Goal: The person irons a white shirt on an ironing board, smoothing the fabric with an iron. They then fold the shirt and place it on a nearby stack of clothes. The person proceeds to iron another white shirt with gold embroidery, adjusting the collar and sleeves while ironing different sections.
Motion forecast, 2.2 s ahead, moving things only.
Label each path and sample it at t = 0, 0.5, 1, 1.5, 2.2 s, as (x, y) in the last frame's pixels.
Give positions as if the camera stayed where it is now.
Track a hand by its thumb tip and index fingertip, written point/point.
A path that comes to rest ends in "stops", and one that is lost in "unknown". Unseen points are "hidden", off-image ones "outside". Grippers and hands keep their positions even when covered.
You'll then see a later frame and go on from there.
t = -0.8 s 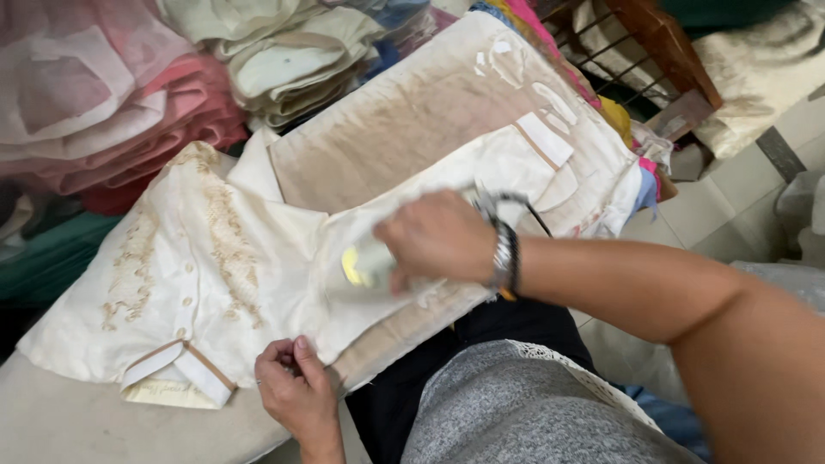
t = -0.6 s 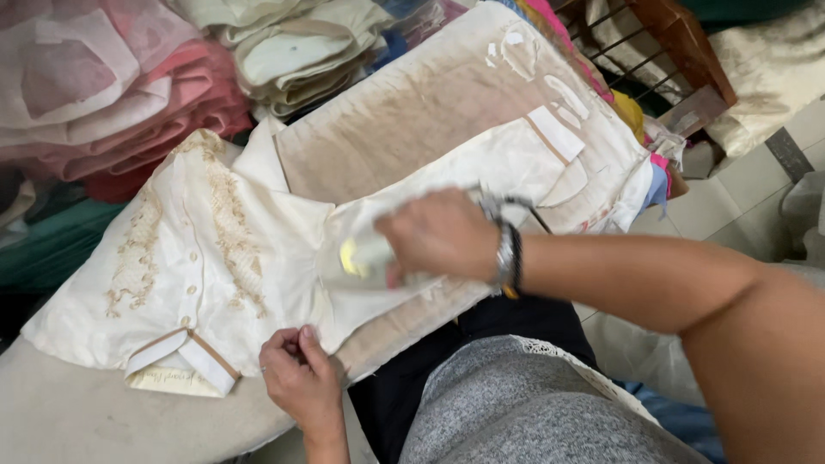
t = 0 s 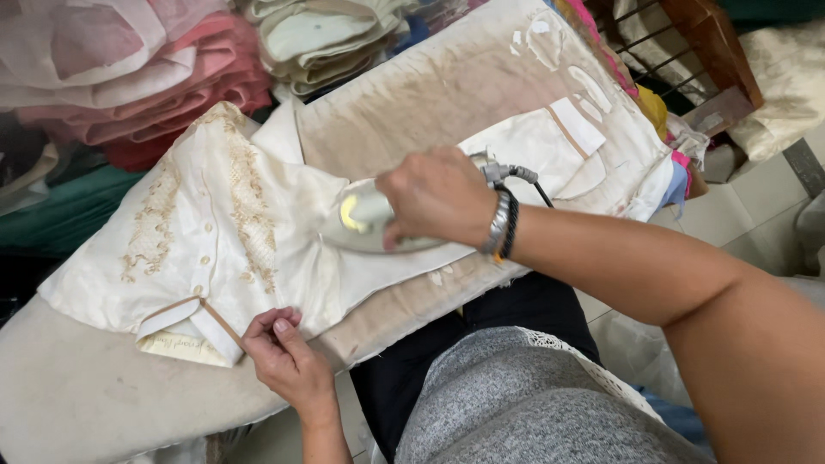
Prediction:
cream electric clothes iron: (402, 214) (449, 197) (476, 174) (579, 150) (520, 169)
left hand: (276, 329)/(280, 324) (325, 311)/(313, 313) (332, 304)/(322, 323) (317, 316)/(317, 335) (320, 314)/(320, 329)
right hand: (388, 255)/(407, 207) (435, 234)/(454, 183) (454, 205)/(487, 169) (568, 188)/(603, 141) (505, 197)/(537, 156)

